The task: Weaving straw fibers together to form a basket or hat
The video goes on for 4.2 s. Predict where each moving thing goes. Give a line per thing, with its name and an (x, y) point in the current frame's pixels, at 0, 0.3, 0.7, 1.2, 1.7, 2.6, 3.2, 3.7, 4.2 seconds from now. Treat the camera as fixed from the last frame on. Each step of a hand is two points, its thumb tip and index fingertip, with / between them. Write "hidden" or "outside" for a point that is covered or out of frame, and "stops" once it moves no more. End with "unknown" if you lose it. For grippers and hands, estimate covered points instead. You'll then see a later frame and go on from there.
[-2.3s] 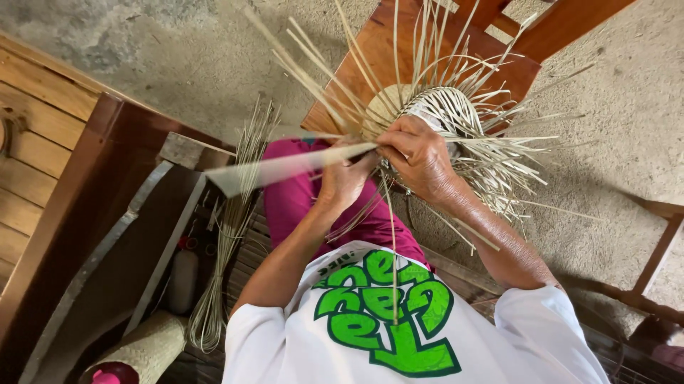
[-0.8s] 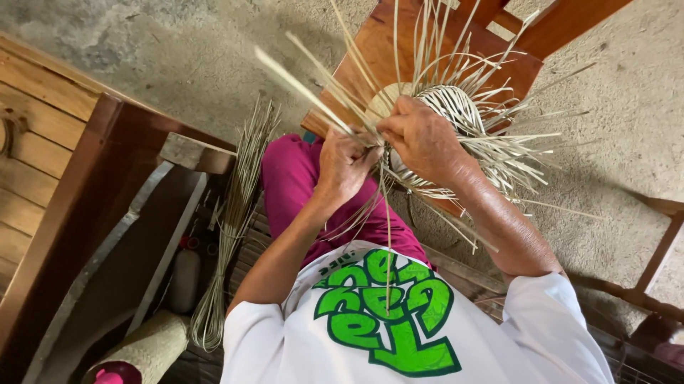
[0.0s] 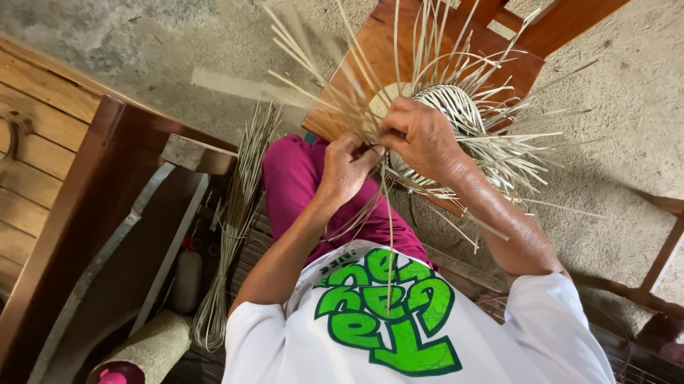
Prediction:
left hand: (384, 152)/(373, 155) (380, 147)/(376, 156) (386, 148)/(378, 153) (385, 154)/(377, 150) (383, 149)/(375, 149) (384, 146)/(380, 146) (386, 155)/(378, 155) (374, 163)/(372, 159) (373, 162)/(373, 158)
right hand: (381, 141)/(382, 138) (390, 165)/(391, 170) (409, 145)/(409, 148) (412, 142)/(411, 149) (390, 137)/(392, 143) (387, 147)/(386, 143) (360, 185)/(355, 181) (388, 162)/(393, 129) (397, 148)/(383, 137)

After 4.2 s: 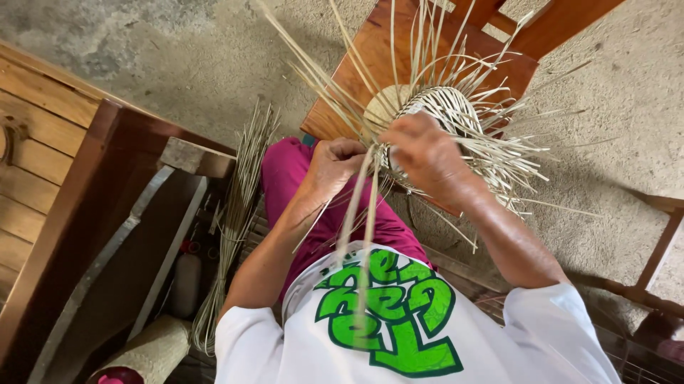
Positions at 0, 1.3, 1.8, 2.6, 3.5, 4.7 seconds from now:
left hand: (372, 164)/(371, 160) (372, 160)/(371, 157) (378, 157)/(375, 156) (386, 159)/(374, 161) (384, 148)/(377, 144) (385, 159)/(379, 153)
right hand: (396, 150)/(381, 138) (371, 135)/(370, 146) (391, 153)/(387, 157) (392, 142)/(396, 145) (378, 135)/(386, 132) (403, 138)/(403, 158)

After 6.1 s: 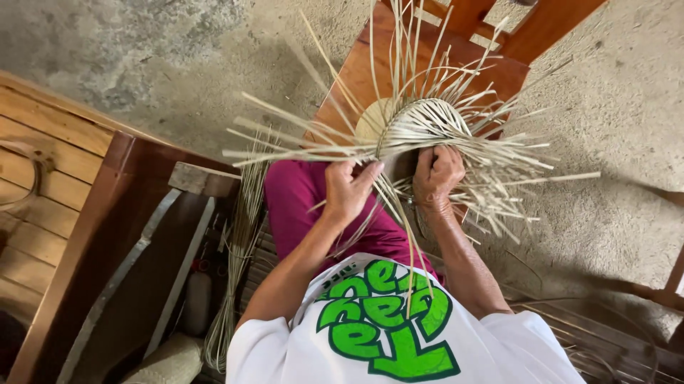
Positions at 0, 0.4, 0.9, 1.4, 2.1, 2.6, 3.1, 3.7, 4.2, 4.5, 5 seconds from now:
left hand: (385, 166)/(376, 161) (385, 171)/(379, 163) (381, 173)/(375, 168) (355, 180)/(354, 175) (363, 194)/(361, 188) (355, 191)/(354, 187) (350, 189)/(346, 184) (367, 183)/(363, 183) (374, 180)/(370, 177) (368, 174)/(368, 172) (372, 180)/(362, 164)
right hand: (431, 146)/(428, 160) (431, 150)/(431, 164) (360, 156)/(377, 142) (398, 140)/(393, 144) (394, 178)/(379, 154) (379, 183)/(364, 176) (361, 170)/(363, 173) (387, 196)/(390, 203) (397, 212)/(400, 211) (393, 213)/(394, 206) (403, 181)/(399, 166)

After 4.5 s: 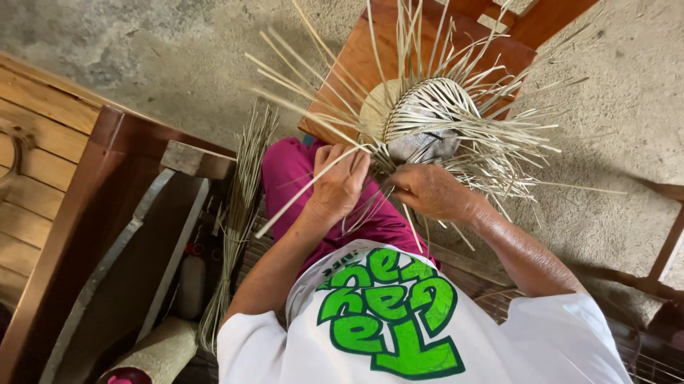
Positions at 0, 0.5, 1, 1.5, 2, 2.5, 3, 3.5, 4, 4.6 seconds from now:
partly woven straw basket: (419, 121) (421, 121) (419, 117) (416, 118) (379, 136) (391, 127) stops
bundle of straw fibers: (233, 235) (233, 235) (233, 235) (233, 235) (233, 235) (216, 233) (177, 235) (181, 172) (192, 160) (191, 156)
left hand: (370, 156)/(370, 154) (374, 161)/(364, 145) (387, 147)/(372, 143) (386, 153)/(366, 148) (156, 144)/(181, 136) (204, 263)/(194, 261) (170, 281)/(157, 266) (158, 154)/(166, 145) (165, 142)/(169, 130) (164, 140)/(171, 129)
right hand: (395, 196)/(395, 189) (405, 164)/(402, 148) (425, 134)/(435, 147) (430, 135)/(428, 148) (400, 142)/(410, 162) (424, 159)/(425, 155) (398, 196)/(397, 195) (324, 229)/(312, 224) (300, 208)/(298, 225) (290, 210)/(294, 210)

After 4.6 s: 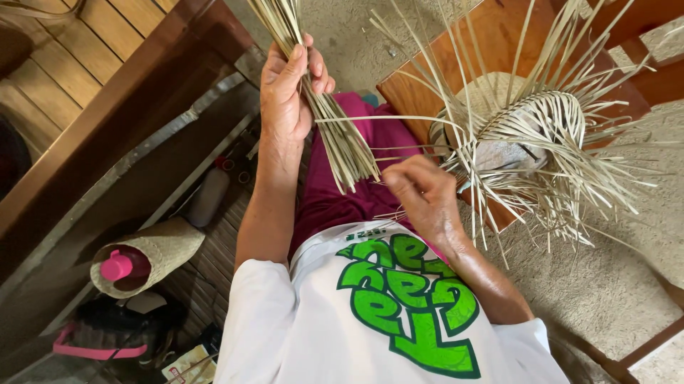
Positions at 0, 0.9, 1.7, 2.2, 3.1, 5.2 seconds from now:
bundle of straw fibers: (310, 80) (304, 110) (286, 144) (294, 144) (278, 108) (250, 91)
single straw strand: hidden (384, 159) (359, 206) hidden hidden (356, 185)
left hand: (298, 50)/(307, 42) (300, 171)/(281, 160) (326, 188)/(327, 184) (264, 185)/(261, 189) (269, 75)/(282, 66) (257, 86)/(246, 63)
right hand: (386, 179)/(385, 180) (465, 248)/(475, 260) (387, 231)/(393, 241) (388, 224)/(384, 229) (385, 213)/(380, 219) (575, 309)/(565, 313)

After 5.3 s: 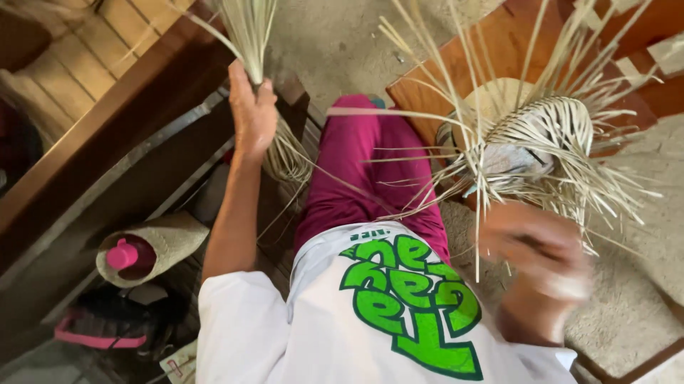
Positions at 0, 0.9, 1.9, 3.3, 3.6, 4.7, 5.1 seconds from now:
bundle of straw fibers: (260, 91) (293, 125) (305, 154) stops
single straw strand: (369, 194) (395, 243) (451, 189) (461, 209) (467, 210) (460, 184) (455, 191)
left hand: (268, 86)/(258, 62) (282, 168)/(279, 146) (412, 164)/(413, 163) (417, 226)/(414, 230) (365, 235)/(367, 239) (436, 176)/(438, 176) (377, 161)/(378, 160)
right hand: (500, 248)/(484, 239) (509, 268)/(495, 249) (503, 241)/(501, 238) (537, 182)/(532, 177) (628, 179)/(619, 178) (482, 188)/(482, 198) (531, 207)/(539, 219)

